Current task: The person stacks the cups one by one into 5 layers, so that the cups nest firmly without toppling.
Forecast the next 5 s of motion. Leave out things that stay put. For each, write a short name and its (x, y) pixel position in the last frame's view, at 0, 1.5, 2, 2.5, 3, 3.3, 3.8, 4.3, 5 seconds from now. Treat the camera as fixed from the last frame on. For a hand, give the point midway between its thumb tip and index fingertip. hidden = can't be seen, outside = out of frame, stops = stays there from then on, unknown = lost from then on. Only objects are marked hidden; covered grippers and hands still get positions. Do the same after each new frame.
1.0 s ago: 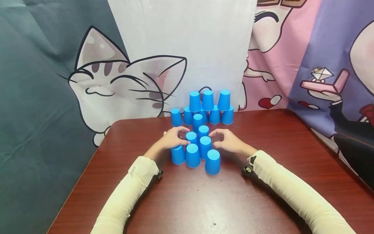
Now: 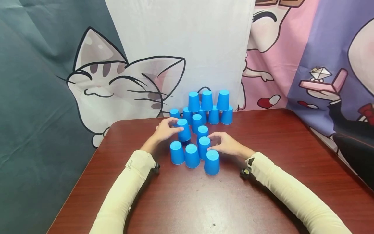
blue cup: (183, 130) (179, 104) stops
left hand: (180, 123) (175, 98) (175, 98) (173, 102) (168, 113) (171, 121) (178, 139) (178, 150) (180, 142)

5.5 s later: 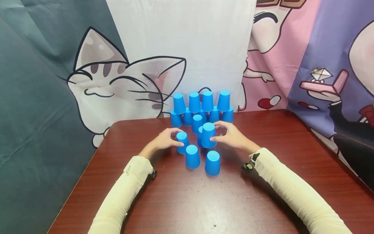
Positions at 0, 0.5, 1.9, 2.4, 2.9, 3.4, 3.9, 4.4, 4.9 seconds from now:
blue cup: (209, 135) (212, 126) (216, 86) (215, 85) (213, 84) stops
right hand: (211, 133) (215, 122) (220, 81) (219, 80) (218, 80) (220, 80) (222, 87) (211, 110) (207, 133)

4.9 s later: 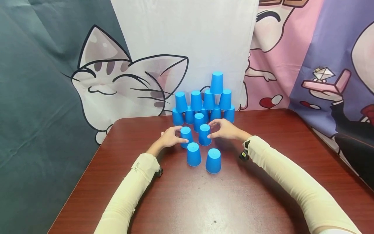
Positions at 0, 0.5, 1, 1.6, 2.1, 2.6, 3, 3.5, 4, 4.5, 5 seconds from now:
blue cup: (205, 135) (204, 135) (207, 127) (205, 102) (201, 90) (199, 87) (200, 85) (201, 85) stops
right hand: (208, 131) (206, 132) (208, 123) (207, 97) (203, 84) (201, 80) (201, 79) (203, 77) (203, 77) (197, 84) (194, 92)

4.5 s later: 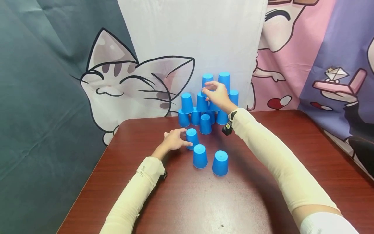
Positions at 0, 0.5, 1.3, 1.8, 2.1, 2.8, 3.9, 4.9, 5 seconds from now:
blue cup: (192, 138) (192, 139) (182, 115) (187, 95) (188, 90) (189, 87) (192, 87) stops
left hand: (190, 137) (190, 138) (180, 114) (184, 93) (185, 88) (186, 84) (188, 87) (184, 93) (183, 95)
right hand: (204, 86) (200, 93) (204, 94) (208, 103) (209, 109) (217, 135) (220, 144) (222, 148) (223, 148)

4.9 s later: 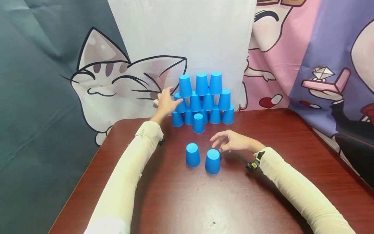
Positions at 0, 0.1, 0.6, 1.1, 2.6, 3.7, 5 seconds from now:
blue cup: (213, 161) (213, 161) (213, 161) (213, 161) (210, 154) (213, 110) (211, 74)
blue cup: (193, 155) (193, 155) (193, 155) (193, 155) (193, 146) stops
left hand: (177, 92) (175, 95) (181, 114) (190, 135) (193, 143) stops
right hand: (214, 147) (215, 147) (216, 151) (214, 155) (211, 152) (216, 106) (214, 70)

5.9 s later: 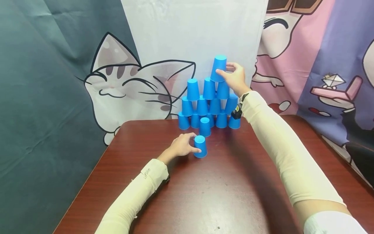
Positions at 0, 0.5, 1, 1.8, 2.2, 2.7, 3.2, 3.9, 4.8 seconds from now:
blue cup: (200, 146) (200, 147) (200, 146) (198, 134) (198, 125) (197, 113) (198, 101) (197, 81) (200, 71)
left hand: (199, 144) (199, 145) (199, 144) (197, 131) (196, 123) (196, 108) (195, 97) (195, 77) (197, 67)
right hand: (222, 65) (220, 67) (225, 73) (229, 84) (231, 86) (232, 89) (232, 93) (225, 104) (211, 119)

